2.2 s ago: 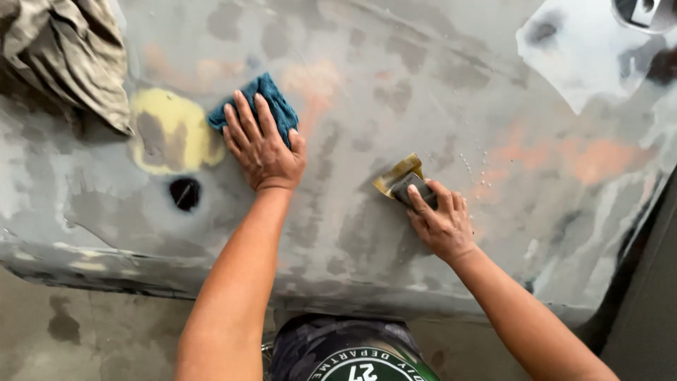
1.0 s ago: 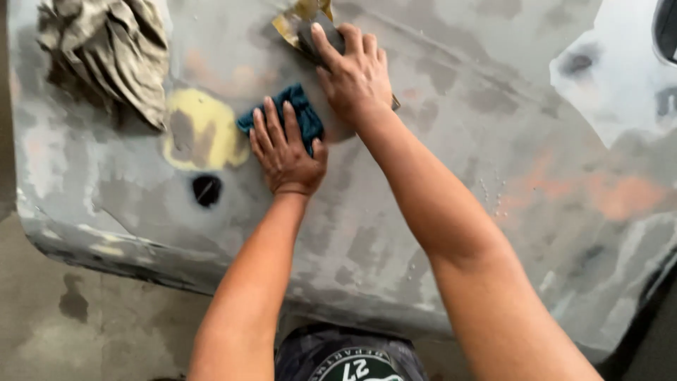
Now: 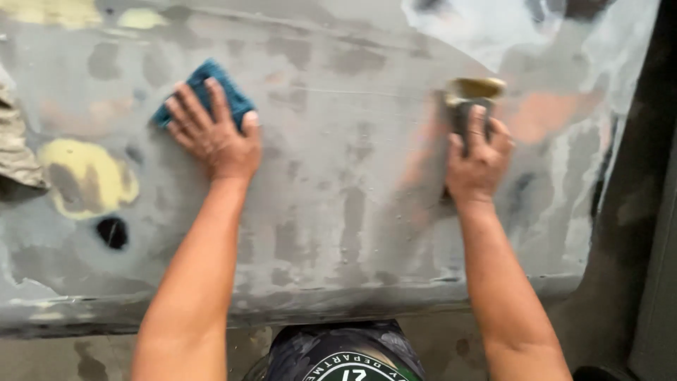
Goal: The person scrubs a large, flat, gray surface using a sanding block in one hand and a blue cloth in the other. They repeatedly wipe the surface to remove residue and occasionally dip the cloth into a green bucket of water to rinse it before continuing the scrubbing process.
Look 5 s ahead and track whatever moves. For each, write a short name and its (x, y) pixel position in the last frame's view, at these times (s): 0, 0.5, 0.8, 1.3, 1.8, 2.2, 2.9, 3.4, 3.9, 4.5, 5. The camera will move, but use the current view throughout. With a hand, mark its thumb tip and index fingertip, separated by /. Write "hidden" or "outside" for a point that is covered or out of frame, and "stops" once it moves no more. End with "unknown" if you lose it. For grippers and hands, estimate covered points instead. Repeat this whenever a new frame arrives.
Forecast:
blue cloth: (205, 103) (437, 180) (248, 170) (279, 272) (414, 244) (528, 228) (545, 189) (586, 147) (495, 49) outside outside
dark sanding block with yellow sandpaper: (472, 119) (534, 143) (503, 181) (450, 241) (508, 258) (593, 219) (620, 175) (668, 87) outside outside outside
left hand: (251, 112)/(207, 80) (436, 210)/(457, 173) (288, 187)/(266, 150) (311, 283)/(285, 257) (441, 263)/(430, 229) (556, 238)/(550, 207) (582, 189)/(554, 167) (624, 131)/(588, 121) (539, 21)/(493, 12) outside outside
right hand: (455, 139)/(478, 107) (509, 160)/(545, 135) (483, 196)/(513, 172) (434, 254)/(454, 232) (493, 276)/(515, 254) (583, 240)/(604, 211) (621, 190)/(624, 162) (672, 110)/(671, 77) (600, 17)/outside outside outside

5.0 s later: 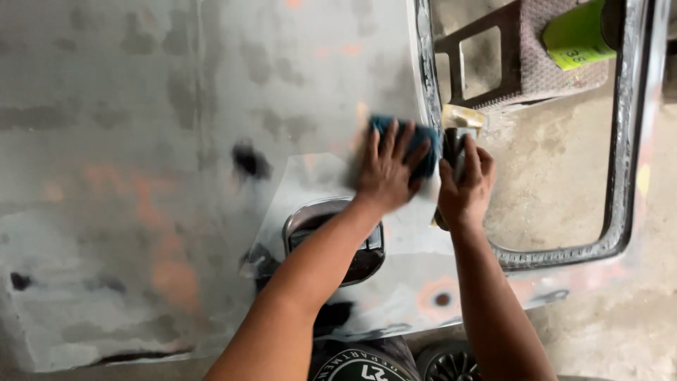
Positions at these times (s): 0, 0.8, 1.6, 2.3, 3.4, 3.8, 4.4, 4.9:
blue cloth: (403, 146) (355, 118) (197, 61) (207, 30) (205, 34) (177, 72) (176, 66) (166, 66)
dark sanding block with yellow sandpaper: (458, 146) (426, 159) outside outside outside (282, 8) (264, 121) (244, 50)
left hand: (421, 178)/(425, 137) (375, 149)/(376, 106) (241, 83)/(208, 43) (249, 55)/(217, 11) (246, 58)/(213, 14) (220, 95)/(188, 57) (217, 91)/(184, 44) (200, 85)/(168, 48)
right hand: (442, 164)/(466, 135) (416, 179)/(434, 146) outside outside outside (292, 49)/(285, 3) (281, 154)/(261, 122) outside

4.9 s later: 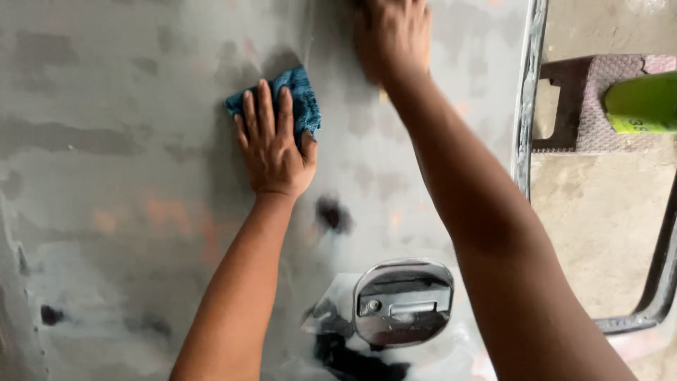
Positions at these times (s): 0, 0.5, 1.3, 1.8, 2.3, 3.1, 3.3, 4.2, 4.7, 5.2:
blue cloth: (276, 106) (272, 101) (275, 103) (273, 100) (278, 103) (279, 103) (277, 98) (280, 109) (299, 122) (298, 119)
dark sanding block with yellow sandpaper: (366, 101) (359, 15) (408, 102) (434, 149) (483, 41) (495, 31) (407, 174) (394, 168) (398, 98) (402, 15)
left hand: (307, 129)/(283, 87) (305, 126)/(277, 84) (308, 126)/(280, 84) (304, 126)/(278, 84) (308, 127)/(282, 85) (308, 127)/(281, 85) (306, 126)/(280, 84) (319, 133)/(286, 92) (331, 152)/(308, 106) (329, 148)/(307, 103)
right hand: (364, 14)/outside (362, 50)/outside unknown

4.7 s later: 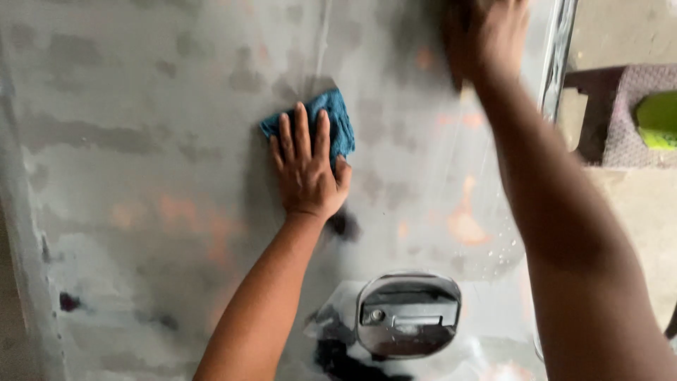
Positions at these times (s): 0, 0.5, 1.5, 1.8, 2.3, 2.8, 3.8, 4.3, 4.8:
dark sanding block with yellow sandpaper: (411, 107) (419, 25) (399, 163) (393, 199) (433, 145) (473, 91) (519, 46) (429, 196) (451, 128)
right hand: (436, 51)/(447, 2) (420, 61)/(428, 13) unknown

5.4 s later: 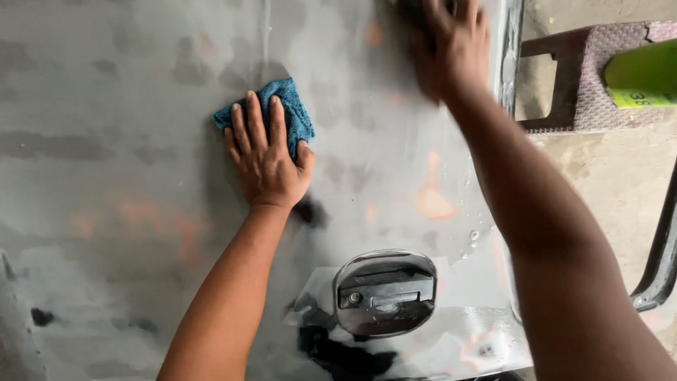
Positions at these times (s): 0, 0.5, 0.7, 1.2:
dark sanding block with yellow sandpaper: (432, 11) (416, 172) (431, 104) (382, 16)
right hand: (413, 49)/(421, 8) (420, 200)/(418, 167) (431, 135)/(438, 96) (398, 60)/(394, 21)

